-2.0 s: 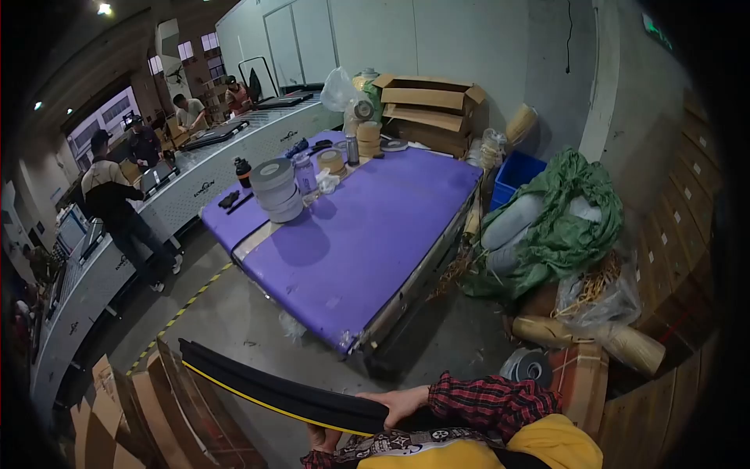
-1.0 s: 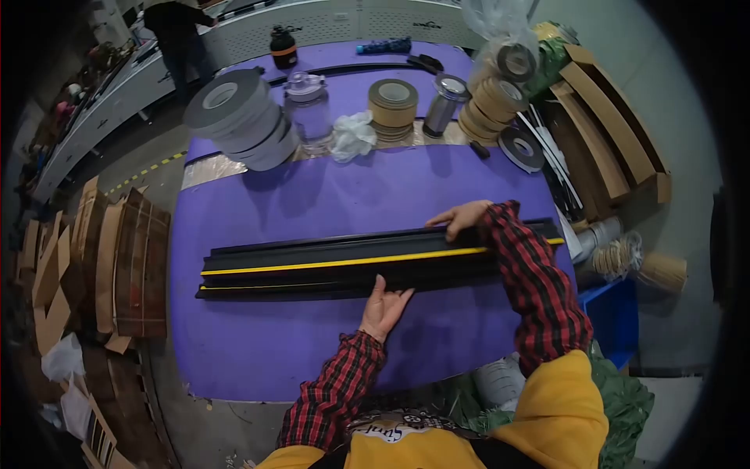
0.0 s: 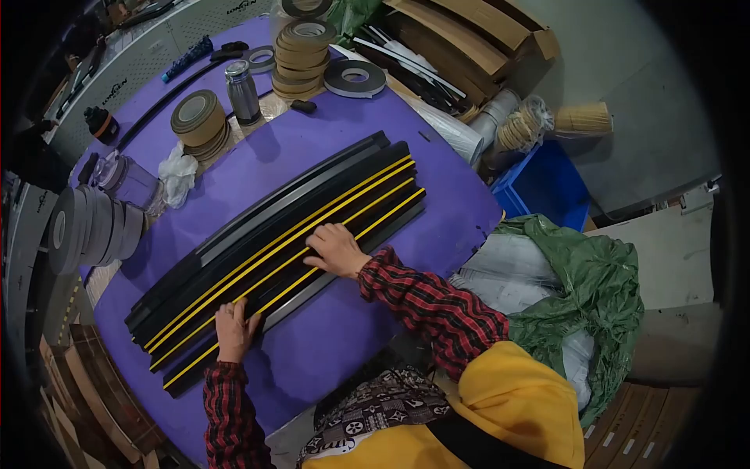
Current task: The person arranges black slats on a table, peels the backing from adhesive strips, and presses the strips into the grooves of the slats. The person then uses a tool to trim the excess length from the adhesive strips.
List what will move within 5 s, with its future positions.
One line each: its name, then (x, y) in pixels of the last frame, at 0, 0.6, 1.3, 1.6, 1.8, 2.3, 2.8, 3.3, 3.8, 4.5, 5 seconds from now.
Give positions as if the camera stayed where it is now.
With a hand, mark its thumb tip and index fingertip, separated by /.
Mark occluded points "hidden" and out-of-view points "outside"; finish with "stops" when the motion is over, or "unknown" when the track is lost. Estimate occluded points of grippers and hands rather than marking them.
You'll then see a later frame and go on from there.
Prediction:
left hand: (255, 317)/(244, 302) (261, 332)/(251, 321) (229, 311)/(225, 296) (259, 332)/(256, 319) (232, 302)/(219, 282) (232, 305)/(229, 288) (221, 284)/(213, 276) (220, 278)/(208, 265) (223, 285)/(210, 276) (200, 264)/(193, 249) (208, 267)/(200, 251)
right hand: (311, 262)/(309, 242) (350, 276)/(341, 262) (317, 247)/(310, 240) (345, 270)/(335, 260) (324, 239)/(318, 225) (321, 242)/(312, 220) (304, 208)/(298, 183) (316, 212)/(312, 188) (327, 218)/(318, 201) (299, 185)/(293, 171) (306, 194)/(305, 184)

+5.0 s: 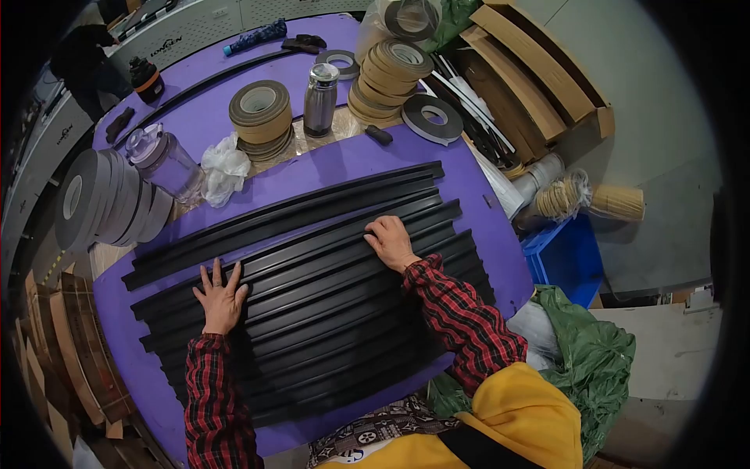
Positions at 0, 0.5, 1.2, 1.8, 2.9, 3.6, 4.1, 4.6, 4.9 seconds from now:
bunch of black slats with yellow stripes: (314, 293) (287, 304) (284, 302) (309, 292) (296, 299) (298, 308) (348, 288) (379, 288) (360, 298)
left hand: (244, 288)/(237, 268) (220, 250)/(206, 233) (227, 250)/(222, 246) (145, 276)/(140, 266) (139, 316)/(131, 305) (168, 396)/(155, 388) (256, 209)/(255, 199) (250, 228)/(249, 218) (304, 293)/(304, 278)
right hand: (369, 240)/(371, 229) (334, 201)/(332, 183) (342, 209)/(340, 200) (414, 175)/(416, 161) (436, 163)/(445, 158) (488, 269)/(495, 262) (400, 353)/(426, 339) (407, 352)/(430, 334) (478, 352)/(493, 338)

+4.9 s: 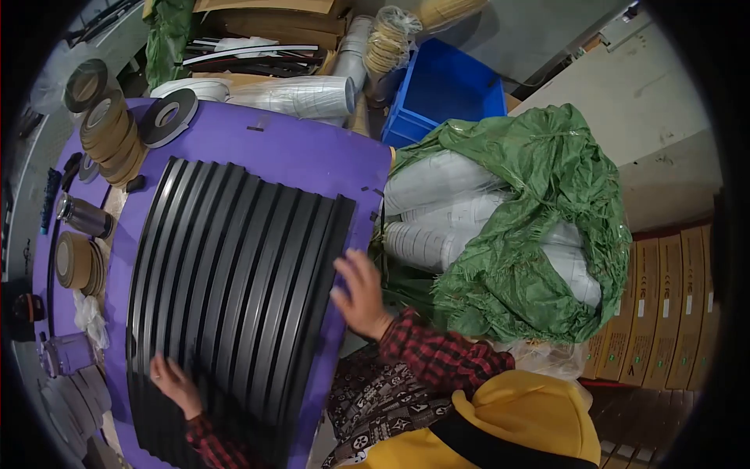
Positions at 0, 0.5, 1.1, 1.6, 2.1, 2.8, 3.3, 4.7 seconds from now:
black adhesive strip with tan backing: hidden (381, 196) (393, 184) (419, 365) outside outside (464, 392) (533, 312)
left hand: (169, 361)/(159, 352) (373, 386)/(372, 375) (424, 342)/(428, 328) (413, 351)/(411, 348) outside outside (399, 406)/(378, 390) (476, 351)/(465, 352)
right hand: (336, 289)/(342, 260) (388, 186)/(383, 196) (385, 175)/(385, 180) (455, 381)/(450, 374) (412, 419)/(398, 409) outside (570, 391)/(550, 413) (630, 245)/(625, 240)

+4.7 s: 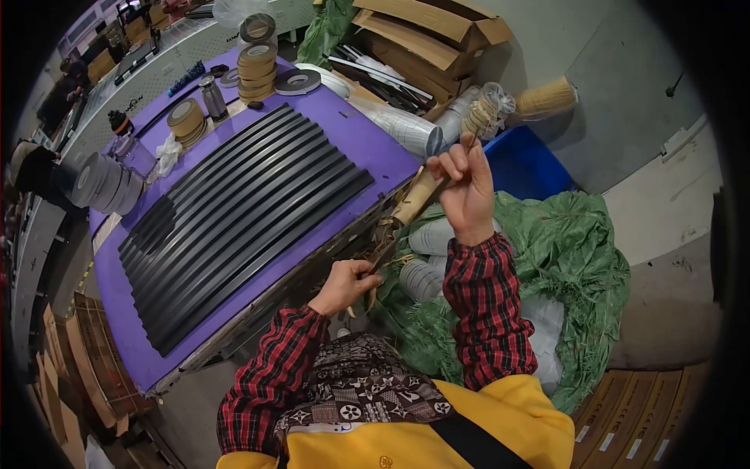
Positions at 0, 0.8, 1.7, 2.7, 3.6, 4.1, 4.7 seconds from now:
black adhesive strip with tan backing: (412, 220) (316, 263) (358, 254) (354, 294) (152, 344) (155, 348) (174, 329)
left hand: (378, 280)/(371, 280) (318, 301)/(314, 298) (342, 322)/(351, 318) (261, 344)/(263, 344) (156, 351)/(153, 352) stops
right hand: (478, 152)/(464, 140) (319, 245)/(312, 245) (381, 185)/(371, 177) (582, 147)/(576, 149) (149, 345)/(151, 344) (153, 346)/(158, 345) (198, 316)/(190, 309)

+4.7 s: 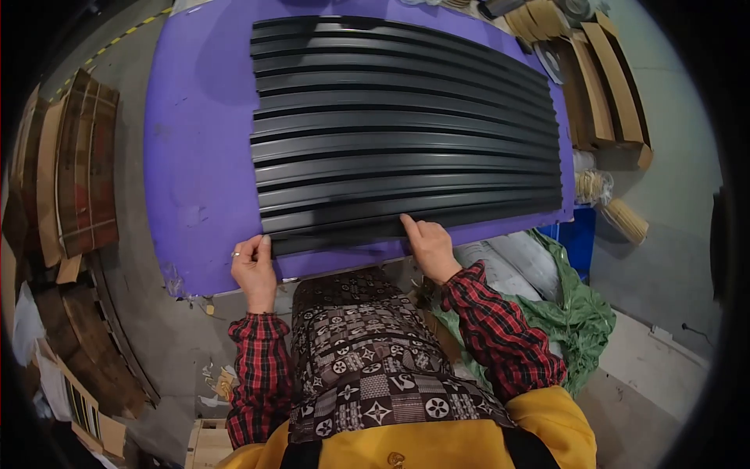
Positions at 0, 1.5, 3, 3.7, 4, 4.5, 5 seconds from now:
black adhesive strip with tan backing: (346, 230) (462, 212) (520, 205) (545, 222) (540, 223) (550, 222) (567, 226)
left hand: (265, 239)/(262, 240) (246, 240)/(245, 240) (504, 203)/(503, 201) (523, 220)/(522, 217) (535, 250)/(534, 248) (547, 250)/(543, 228) (608, 251)/(605, 242)
right hand: (413, 237)/(405, 221) (529, 212)/(528, 211) (524, 246)/(521, 240) (580, 265)/(579, 256) (574, 273)/(569, 273) (618, 270)/(613, 269) (654, 278)/(648, 278)

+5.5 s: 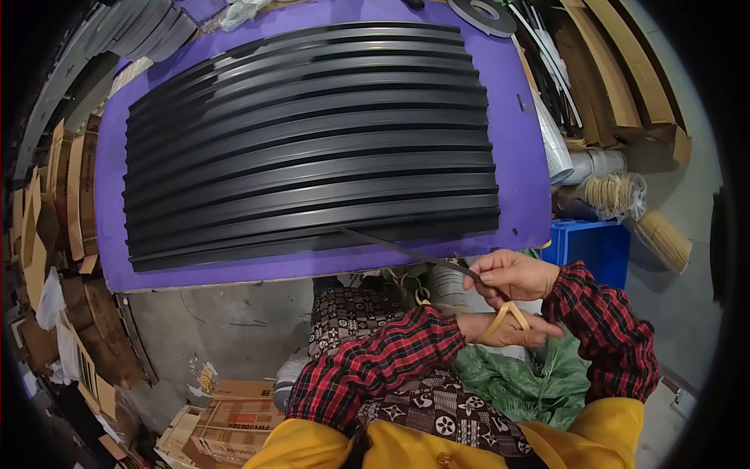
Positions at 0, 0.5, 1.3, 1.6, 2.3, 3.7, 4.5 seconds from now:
black adhesive strip with tan backing: (393, 246) (424, 219) (434, 220) (427, 222) (430, 216) (483, 242) hidden
black adhesive strip with tan backing: hidden hidden hidden hidden hidden (519, 230) (267, 380)
left hand: (542, 347)/(561, 345) (324, 227)/(322, 219) (323, 225)/(321, 223) (321, 226)/(318, 225) (328, 227)/(321, 225) (515, 269)/(521, 260) (465, 457)/(461, 440)
right hand: (482, 276)/(470, 289) (504, 240)/(504, 233) (522, 224)/(516, 216) (521, 231)/(517, 232) (499, 211)/(502, 212) (536, 244)/(535, 226) (324, 322)/(320, 322)

